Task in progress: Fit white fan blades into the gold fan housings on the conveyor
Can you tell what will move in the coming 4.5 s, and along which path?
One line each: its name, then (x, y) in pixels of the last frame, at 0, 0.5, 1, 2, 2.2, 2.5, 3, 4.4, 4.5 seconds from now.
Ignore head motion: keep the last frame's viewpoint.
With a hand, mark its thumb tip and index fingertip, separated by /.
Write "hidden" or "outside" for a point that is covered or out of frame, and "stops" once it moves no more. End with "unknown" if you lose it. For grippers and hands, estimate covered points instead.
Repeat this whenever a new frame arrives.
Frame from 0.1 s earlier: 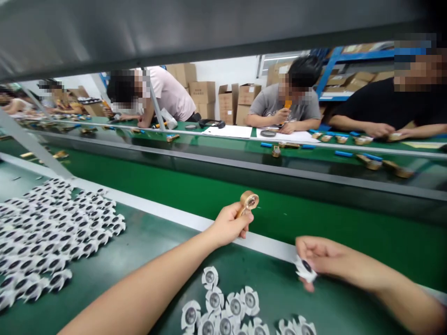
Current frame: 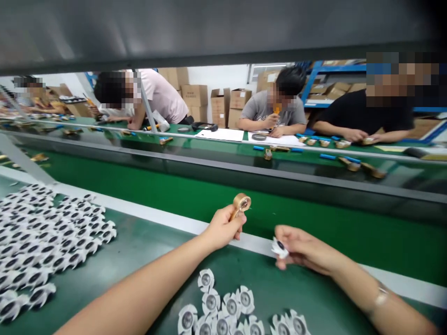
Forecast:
gold fan housing: (240, 207) (251, 222) (256, 229) (257, 233) (256, 231) (256, 230) (258, 234) (255, 227) (256, 227)
white fan blade: (280, 248) (263, 236) (268, 241) (270, 243) (270, 240) (267, 237) (269, 242) hidden hidden
left hand: (248, 217)/(241, 221) (253, 232)/(248, 235) (253, 239)/(248, 243) (249, 241)/(251, 239) (248, 239)/(250, 235) (250, 237)/(249, 237) (246, 239)/(251, 231) (257, 228)/(251, 227) (256, 225)/(251, 227)
right hand: (281, 243)/(285, 246) (270, 236)/(270, 222) (272, 238)/(270, 223) (274, 238)/(270, 222) (273, 235)/(271, 222) (275, 236)/(271, 222) (277, 238)/(274, 223) (252, 246)/(252, 252) (253, 246)/(251, 252)

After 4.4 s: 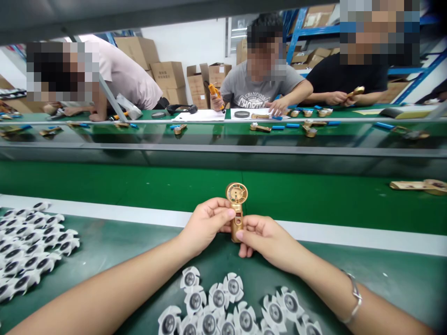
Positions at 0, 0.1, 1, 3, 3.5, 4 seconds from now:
gold fan housing: (237, 210) (237, 210) (237, 209) (194, 173) (144, 174) hidden
left hand: (237, 211)/(233, 210) (236, 209)/(234, 210) (234, 204)/(234, 209) (204, 185)/(200, 177) (154, 181)/(147, 181) (155, 176)/(147, 160)
right hand: (233, 232)/(235, 237) (234, 232)/(235, 237) (234, 243)/(235, 236) (258, 202)/(265, 212) unknown

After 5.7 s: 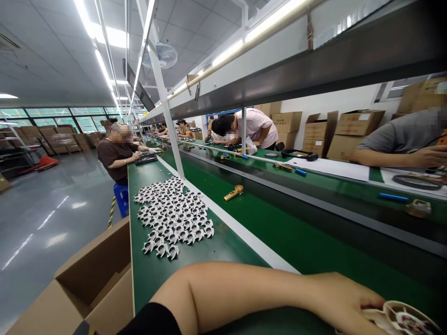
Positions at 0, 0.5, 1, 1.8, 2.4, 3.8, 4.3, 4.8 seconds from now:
gold fan housing: (397, 320) (398, 320) (402, 295) outside outside (292, 220) stops
gold fan housing: hidden hidden hidden hidden hidden outside (406, 299) (443, 333)
white fan blade: hidden hidden hidden outside outside (318, 232) stops
left hand: outside outside (425, 329)/(401, 297) outside (397, 332)/outside outside (418, 320)/(408, 313) outside

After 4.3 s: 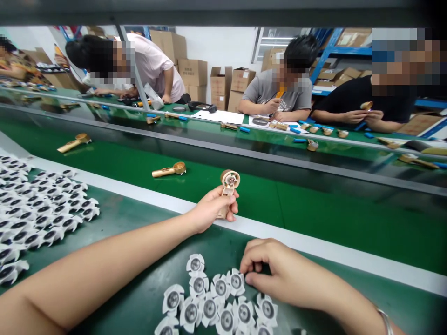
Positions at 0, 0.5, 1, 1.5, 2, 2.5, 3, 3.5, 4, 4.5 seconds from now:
gold fan housing: (228, 191) (240, 199) (247, 209) (249, 211) (260, 213) (267, 218) (262, 214) (264, 214) (266, 215) (271, 216)
white fan blade: (236, 282) (249, 227) (257, 220) (257, 222) (265, 228) (273, 241) (278, 232) (277, 231) (276, 233) (285, 243)
left hand: (236, 198)/(235, 197) (245, 209)/(242, 209) (244, 221)/(246, 221) (245, 223)/(242, 225) (255, 231)/(254, 235) (261, 239)/(264, 246) (258, 237)/(260, 236) (253, 235)/(253, 238) (253, 235)/(257, 237) (258, 242)/(266, 244)
right hand: (254, 279)/(244, 282) (258, 225)/(259, 230) (266, 215)/(270, 208) (267, 218)/(272, 209) (276, 227)/(278, 211) (281, 235)/(285, 219) (287, 230)/(291, 213) (286, 231)/(290, 213) (284, 230)/(290, 213) (290, 236)/(294, 216)

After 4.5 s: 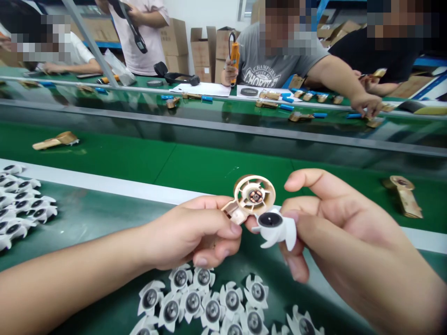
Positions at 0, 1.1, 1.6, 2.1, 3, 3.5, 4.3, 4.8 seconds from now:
gold fan housing: (247, 200) (249, 209) (220, 176) (189, 156) (38, 145) stops
gold fan housing: (404, 195) (404, 195) (404, 195) (327, 182) (254, 169) (190, 166) (208, 171) (231, 197)
white fan blade: (274, 227) hidden (228, 176) (194, 158) hidden hidden hidden (58, 143)
white fan blade: (256, 291) (256, 291) (256, 291) (256, 291) (256, 291) (256, 291) (258, 260) (260, 235)
left hand: (239, 231)/(249, 233) (227, 225)/(232, 224) (223, 187)/(217, 191) (185, 162)/(184, 160) (244, 216)/(248, 189) (209, 168)/(210, 170) (220, 181)/(221, 183) (242, 216)/(240, 222)
right hand: (280, 219)/(285, 193) (273, 208)/(283, 190) (271, 183)/(270, 179) (301, 178)/(322, 170) (258, 199)/(273, 175) (270, 267)/(251, 277) unknown

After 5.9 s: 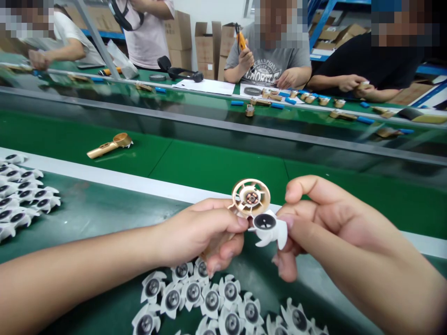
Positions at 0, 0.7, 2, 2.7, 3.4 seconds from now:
gold fan housing: (246, 204) (251, 213) (230, 184) (223, 198) (222, 196)
white fan blade: (268, 227) (273, 234) (240, 185) (238, 177) (233, 174)
left hand: (249, 225)/(248, 238) (233, 223)/(248, 215) (233, 193)/(227, 202) (225, 176)/(249, 197) (223, 174)/(248, 193)
right hand: (273, 210)/(286, 208) (274, 210)/(284, 205) (251, 190)/(256, 199) (249, 194)/(254, 202) (249, 194)/(253, 201)

